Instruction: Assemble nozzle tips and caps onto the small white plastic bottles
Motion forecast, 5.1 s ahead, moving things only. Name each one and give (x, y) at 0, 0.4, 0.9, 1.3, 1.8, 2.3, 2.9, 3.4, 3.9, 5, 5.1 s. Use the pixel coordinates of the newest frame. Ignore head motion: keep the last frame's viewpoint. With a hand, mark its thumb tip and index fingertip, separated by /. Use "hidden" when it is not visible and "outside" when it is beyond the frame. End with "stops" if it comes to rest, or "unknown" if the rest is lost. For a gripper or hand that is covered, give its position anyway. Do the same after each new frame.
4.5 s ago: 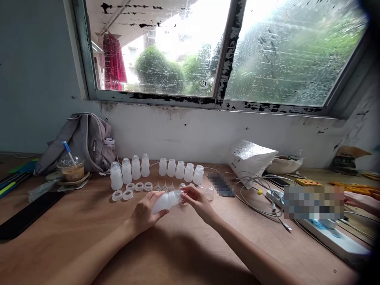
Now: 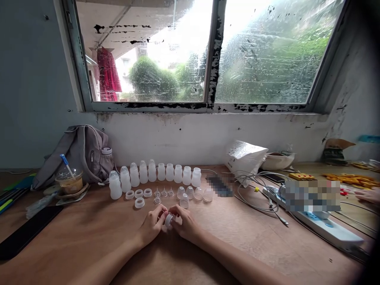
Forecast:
white plastic bottle: (161, 172) (161, 172) (161, 172) (161, 172) (161, 172) (161, 172) (160, 173) (162, 181) (172, 204) (176, 207) (176, 206)
white screw collar ring: (169, 220) (171, 215) (173, 211) (173, 212) (171, 213) (152, 196) (151, 197) (153, 198) (157, 199) (163, 204) (163, 202)
clear nozzle tip: (168, 219) (171, 216) (172, 213) (173, 214) (168, 215) (149, 197) (148, 198) (149, 198) (153, 200) (158, 204) (158, 201)
left hand: (168, 212)/(168, 217) (167, 213)/(173, 214) (165, 224)/(174, 210) (167, 226)/(174, 216) (168, 209)/(169, 210) (151, 195)/(150, 196) (150, 195)/(150, 197) (150, 195)/(151, 198) (154, 198)/(154, 202) (159, 202)/(159, 196) (158, 204)/(158, 194)
right hand: (173, 220)/(170, 215) (176, 215)/(176, 214) (176, 212)/(177, 209) (176, 213)/(175, 208) (172, 211)/(169, 208) (162, 172)/(161, 165) (163, 172)/(162, 165) (167, 176)/(168, 174) (172, 214)/(174, 196) (174, 215)/(174, 202) (175, 213)/(175, 201)

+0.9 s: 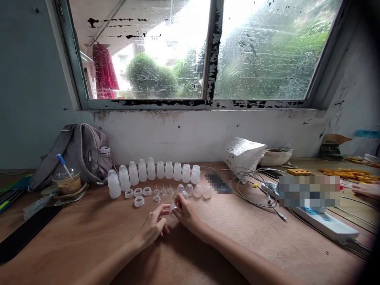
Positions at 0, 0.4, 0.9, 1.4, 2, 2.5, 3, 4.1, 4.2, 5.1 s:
white plastic bottle: (160, 170) (160, 170) (160, 170) (160, 170) (159, 171) (161, 179) (172, 202) (176, 205) (176, 204) (174, 208)
white screw collar ring: (173, 209) (173, 210) (170, 211) (152, 195) (151, 195) (152, 196) (157, 197) (162, 202) (163, 200) (161, 204)
clear nozzle tip: (172, 211) (172, 212) (168, 213) (148, 196) (148, 196) (149, 197) (152, 198) (158, 202) (158, 200) (157, 203)
left hand: (164, 222)/(173, 208) (167, 224)/(174, 214) (168, 207)/(168, 208) (150, 193)/(149, 194) (149, 193)/(149, 195) (150, 194)/(150, 196) (153, 196)/(154, 200) (159, 200)/(158, 194) stops
right hand: (176, 210)/(176, 206) (176, 210)/(175, 206) (172, 209)/(169, 206) (162, 170)/(160, 163) (162, 170)/(161, 163) (166, 174)/(168, 172) (172, 211)/(174, 194) (174, 213)/(173, 200) (175, 211)/(175, 199) (173, 216)/(173, 202)

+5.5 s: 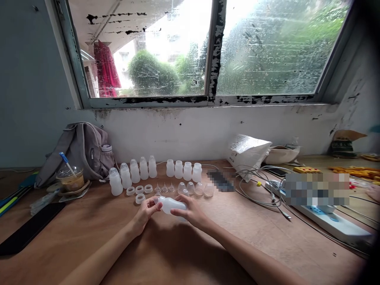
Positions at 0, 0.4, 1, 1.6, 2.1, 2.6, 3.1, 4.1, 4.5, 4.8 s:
white plastic bottle: (174, 207) (176, 210) (166, 208) (158, 203) (158, 202) (159, 205) (158, 211) (163, 169) stops
white screw collar ring: (161, 203) (161, 204) (158, 193) (167, 192) (169, 196) (172, 200) (170, 205) (164, 163) hidden hidden
clear nozzle tip: (157, 202) (157, 202) (154, 186) (172, 186) (175, 193) (177, 199) (176, 204) hidden hidden hidden
clear dome cap: (183, 198) (183, 198) (183, 198) (184, 200) (184, 189) (179, 199) (177, 204) (164, 159) (160, 157) (160, 157)
left hand: (162, 203)/(165, 199) (162, 204)/(164, 199) (164, 202)/(166, 199) (160, 200)/(160, 193) (158, 197)/(159, 193) (162, 202)/(162, 198) (152, 205)/(154, 209) (151, 203)/(152, 192) (146, 202)/(142, 194) (145, 201)/(144, 201)
right hand: (173, 211)/(175, 206) (175, 206)/(176, 208) (179, 198)/(177, 199) (185, 200)/(179, 193) (189, 184)/(186, 183) (183, 193)/(179, 192) (177, 201)/(174, 198) (165, 163)/(161, 159) (161, 159)/(159, 155) (160, 159)/(160, 155)

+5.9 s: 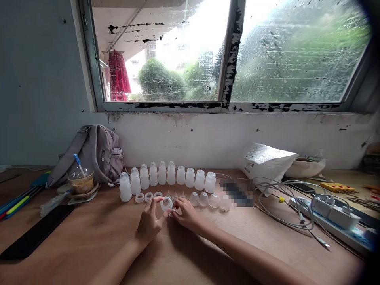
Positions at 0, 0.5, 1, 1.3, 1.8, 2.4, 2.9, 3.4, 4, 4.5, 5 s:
white plastic bottle: (181, 176) (181, 176) (181, 176) (181, 176) (181, 176) (181, 176) (181, 176) (181, 176) (181, 176) (182, 176) (197, 211)
white screw collar ring: (166, 204) (180, 219) (180, 225) (183, 225) (190, 218) (191, 219) (193, 221) (194, 219) (177, 203) stops
clear nozzle tip: (172, 211) (180, 227) (180, 225) (182, 224) (187, 220) (190, 220) (192, 222) (189, 216) (172, 202) stops
left hand: (166, 209)/(164, 201) (179, 227)/(180, 219) (182, 231)/(181, 218) (181, 219)/(182, 222) (187, 211)/(187, 214) (191, 223)/(193, 218) (192, 226)/(193, 221) (189, 215)/(186, 206) (174, 200)/(174, 202) (171, 198)/(171, 200) (171, 199)/(171, 199)
right hand: (173, 210)/(174, 210) (191, 225)/(182, 218) (192, 223)/(185, 217) (194, 226)/(186, 219) (192, 216)/(193, 216) (193, 219)/(198, 220) (194, 221)/(196, 220) (192, 216)/(193, 213) (191, 203)/(188, 201) (182, 175)/(181, 171) (196, 201)/(197, 193)

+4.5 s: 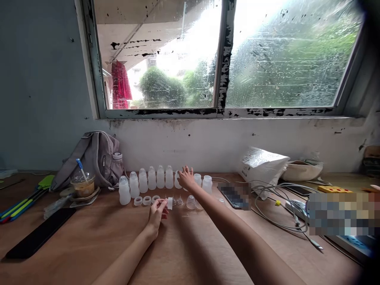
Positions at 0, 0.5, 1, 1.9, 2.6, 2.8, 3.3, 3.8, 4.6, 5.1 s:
white plastic bottle: (179, 180) (191, 212) (190, 218) (191, 217) (195, 216) (194, 219) (192, 221) (195, 224) (199, 229) (191, 226)
white screw collar ring: (170, 203) (171, 204) (174, 206) (178, 218) (183, 212) (182, 214) (180, 215) (181, 214) (185, 216) (180, 209)
clear nozzle tip: (166, 203) (167, 204) (170, 207) (174, 219) (178, 212) (178, 213) (175, 214) (176, 210) (180, 212) (175, 202)
left hand: (166, 199)/(167, 202) (167, 201)/(167, 201) (171, 203)/(172, 205) (176, 207)/(175, 222) (177, 209)/(177, 204) (181, 211)/(179, 210) (178, 208)/(177, 213) (177, 208)/(178, 203) (186, 216)/(186, 209) (181, 211)/(188, 210)
right hand: (179, 178)/(178, 174) (190, 202)/(191, 194) (189, 229)/(190, 216) (199, 220)/(189, 210) (196, 224)/(192, 207) (195, 226)/(191, 209) (193, 229)/(190, 211) (193, 224)/(189, 220) (198, 218)/(190, 225) (194, 219)/(189, 220)

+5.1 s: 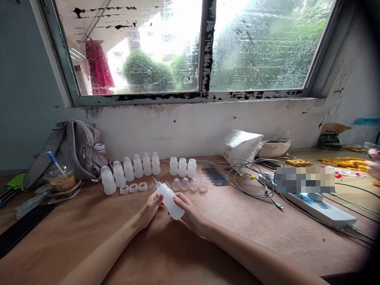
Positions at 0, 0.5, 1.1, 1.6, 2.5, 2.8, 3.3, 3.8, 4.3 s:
white plastic bottle: (173, 204) (158, 198) (158, 202) (162, 209) (163, 210) (165, 209) (164, 208) (164, 162) (165, 166)
white screw collar ring: (163, 190) (155, 183) (164, 188) (171, 196) (173, 198) (174, 198) (171, 195) (165, 155) (165, 159)
clear nozzle tip: (158, 184) (155, 177) (167, 182) (175, 190) (178, 194) (179, 194) (174, 190) hidden hidden
clear dome cap: (194, 184) (194, 184) (196, 173) (180, 189) (179, 193) (180, 194) (175, 189) (166, 151) (165, 155)
left hand: (163, 192)/(170, 190) (155, 186)/(162, 185) (158, 186)/(165, 192) (166, 195)/(170, 199) (170, 199)/(173, 199) (171, 199)/(174, 200) (168, 201)/(170, 196) (147, 195)/(146, 188) (146, 195)/(144, 186)
right hand: (176, 198)/(172, 199) (195, 180)/(192, 176) (195, 177)/(195, 169) (184, 188)/(182, 184) (181, 195)/(177, 188) (179, 194)/(177, 190) (175, 192)/(172, 187) (164, 154)/(165, 148) (163, 156)/(164, 153)

